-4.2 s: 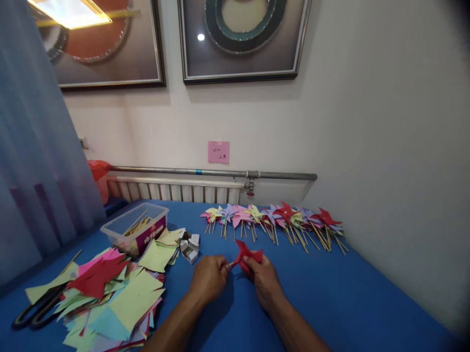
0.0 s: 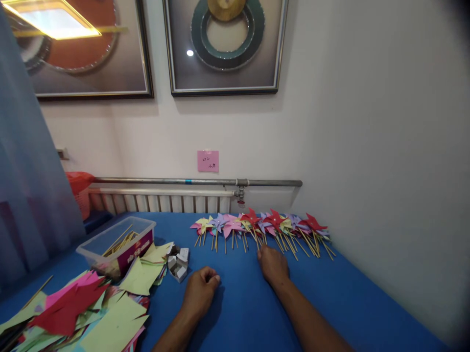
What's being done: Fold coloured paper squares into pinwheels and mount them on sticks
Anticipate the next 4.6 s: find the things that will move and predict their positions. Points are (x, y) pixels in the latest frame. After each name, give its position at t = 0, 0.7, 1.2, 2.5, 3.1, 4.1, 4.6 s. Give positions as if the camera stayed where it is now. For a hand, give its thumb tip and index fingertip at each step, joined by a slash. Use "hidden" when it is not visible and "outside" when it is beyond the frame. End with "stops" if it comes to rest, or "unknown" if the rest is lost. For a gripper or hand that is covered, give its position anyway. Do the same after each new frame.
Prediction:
red paper square for a pinwheel: (70, 307) (70, 307) (70, 307) (70, 307) (70, 307) (89, 297) (168, 257)
left hand: (219, 276)/(217, 282) (217, 277)/(218, 283) (217, 277)/(217, 283) (218, 281)/(220, 287) (211, 272)/(211, 283) (75, 309)/(88, 302) (169, 247)/(164, 255)
right hand: (261, 250)/(260, 252) (259, 251)/(259, 253) (260, 250)/(260, 253) (259, 248)/(261, 252) (216, 280)/(219, 299) (214, 284)/(223, 305) (215, 280)/(224, 301)

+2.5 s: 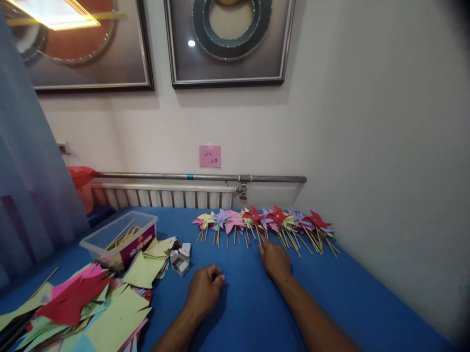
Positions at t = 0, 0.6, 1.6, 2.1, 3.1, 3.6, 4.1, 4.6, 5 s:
red paper square for a pinwheel: (75, 298) (75, 298) (93, 289) (170, 252) (237, 260) (228, 275) (228, 276) (227, 276) (231, 272)
left hand: (220, 275)/(222, 281) (213, 267)/(213, 277) (80, 300)/(92, 294) (171, 242)/(166, 250) (232, 273)/(235, 272) (225, 260)/(218, 263) (227, 262)/(220, 264) (226, 263)/(221, 265) (228, 264)/(219, 268)
right hand: (262, 244)/(263, 248) (219, 275)/(221, 293) (216, 278)/(225, 299) (217, 275)/(226, 295) (236, 260)/(234, 263) (230, 262)/(228, 262) (227, 266)/(225, 262) (226, 266)/(223, 262) (228, 265)/(229, 263)

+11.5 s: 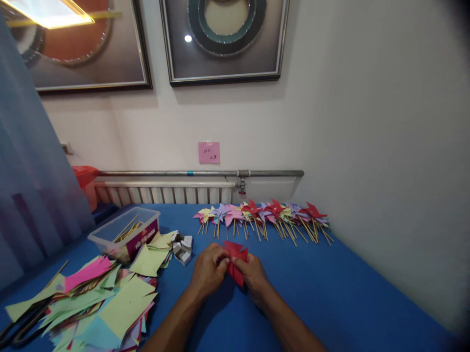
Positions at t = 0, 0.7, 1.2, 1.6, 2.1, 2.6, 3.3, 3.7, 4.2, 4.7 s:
red paper square for a pinwheel: (235, 260) (232, 261) (232, 261) (223, 254) (223, 256) (227, 258) (228, 259) (228, 258) (229, 258) (228, 263)
left hand: (224, 259)/(230, 261) (230, 256)/(225, 259) (230, 257)/(225, 260) (219, 250)/(214, 255) (223, 252)/(216, 257) (226, 257)/(221, 259) (227, 245)/(221, 259) (228, 252)/(222, 258) (230, 254)/(222, 259) (228, 259)/(222, 262)

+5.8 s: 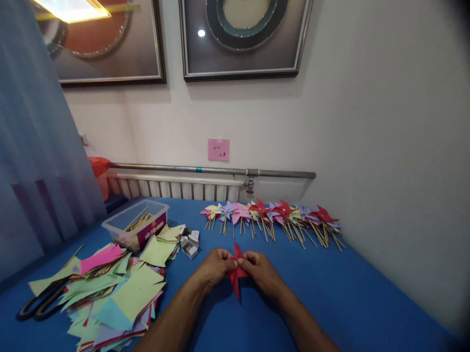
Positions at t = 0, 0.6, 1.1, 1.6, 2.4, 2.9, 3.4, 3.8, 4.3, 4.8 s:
red paper square for a pinwheel: (236, 270) (237, 268) (235, 266) (239, 257) (242, 257) (241, 258) (240, 259) stops
left hand: (244, 263)/(231, 264) (242, 257)/(233, 264) (239, 260)/(231, 262) (238, 252)/(233, 254) (238, 252)/(232, 256) (238, 252)/(231, 257) (239, 251)/(232, 256) (238, 250)/(230, 256) (238, 253)/(230, 257) (195, 235)/(195, 243)
right hand: (237, 258)/(244, 269) (237, 258)/(243, 267) (237, 253)/(240, 257) unknown

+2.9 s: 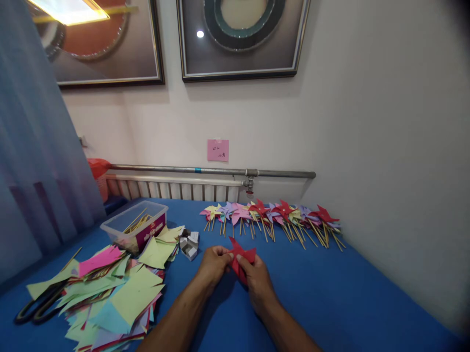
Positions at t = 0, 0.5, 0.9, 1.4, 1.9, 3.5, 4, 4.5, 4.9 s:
red paper square for a pinwheel: (241, 259) (239, 260) (238, 258) (238, 258) (237, 257) (231, 262) (235, 258) (239, 253) (238, 254)
left hand: (238, 253)/(231, 258) (239, 252)/(231, 257) (238, 251)/(230, 257) (238, 254)/(230, 258) (194, 236)/(194, 244) unknown

